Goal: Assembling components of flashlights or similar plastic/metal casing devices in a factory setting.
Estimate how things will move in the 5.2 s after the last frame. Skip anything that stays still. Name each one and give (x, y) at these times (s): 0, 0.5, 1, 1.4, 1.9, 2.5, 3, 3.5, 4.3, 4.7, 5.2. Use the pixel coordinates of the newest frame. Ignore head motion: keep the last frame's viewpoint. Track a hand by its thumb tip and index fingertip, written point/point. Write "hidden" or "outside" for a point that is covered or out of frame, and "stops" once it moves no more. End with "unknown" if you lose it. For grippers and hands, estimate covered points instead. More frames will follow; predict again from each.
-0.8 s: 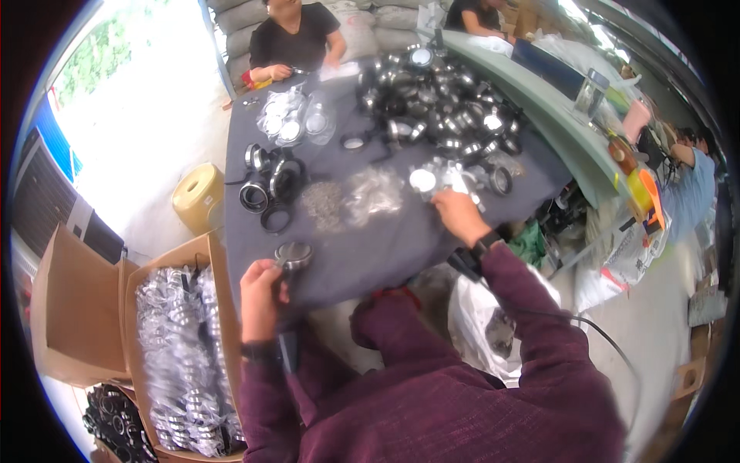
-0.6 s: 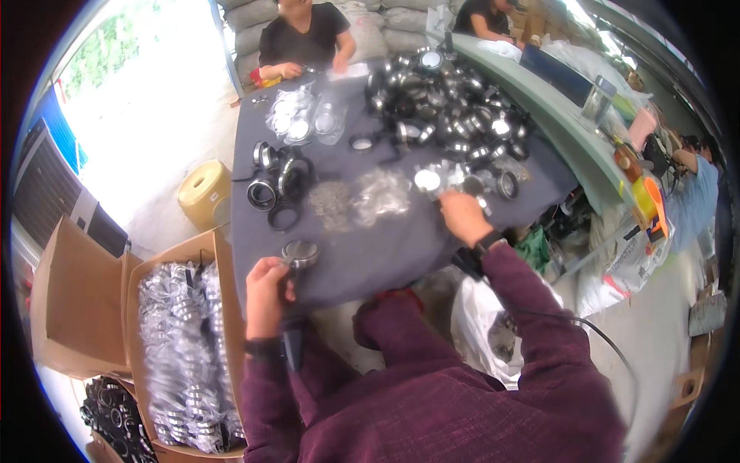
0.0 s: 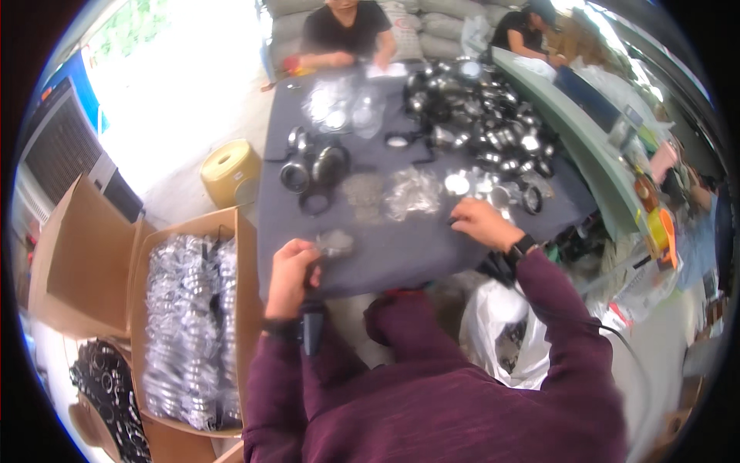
black round casing with chrome rim and handle: (334, 243) (329, 247) (322, 252) (320, 251) (333, 250) (333, 247) (456, 131) hidden hidden hidden hidden
black round casing with chrome rim and handle: (295, 175) (295, 175) (295, 175) (295, 175) (295, 175) (295, 175) (295, 175) (295, 186) (320, 227) stops
left hand: (316, 250)/(314, 250) (321, 251)/(320, 249) (326, 259)/(318, 251) (328, 257)/(318, 248) (332, 257)/(321, 249) (321, 253)/(313, 250) (325, 228)/(319, 206) (311, 195)/(303, 196) (306, 241)/(298, 223) (328, 254)/(320, 233) (334, 251)/(319, 227)
right hand: (456, 225)/(454, 217) (341, 257)/(339, 247) (330, 250)/(327, 241) (329, 249)/(328, 238) (335, 249)/(335, 240) (346, 236)/(346, 233) (482, 127)/(477, 123) (440, 180)/(442, 183) (341, 264)/(353, 270) (406, 228)/(405, 223) (474, 200)/(475, 196)

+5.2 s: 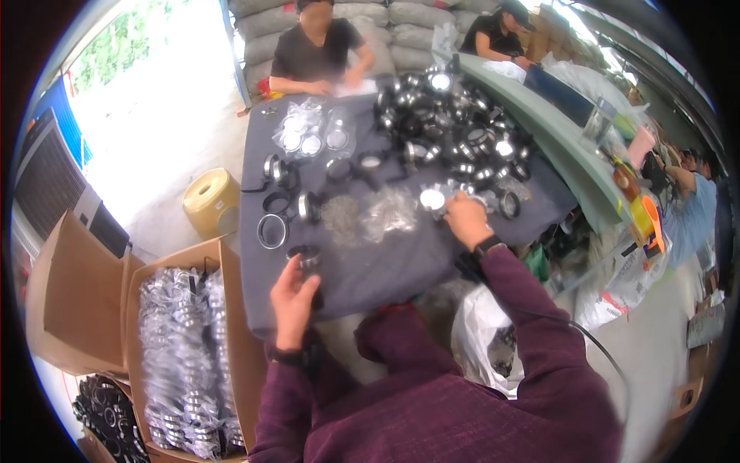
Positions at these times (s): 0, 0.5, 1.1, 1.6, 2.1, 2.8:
right hand: (449, 213)/(450, 209) (440, 185)/(435, 181) (428, 219)/(428, 213) (401, 253)/(395, 246) (320, 263)/(317, 258) (322, 261)/(317, 255)

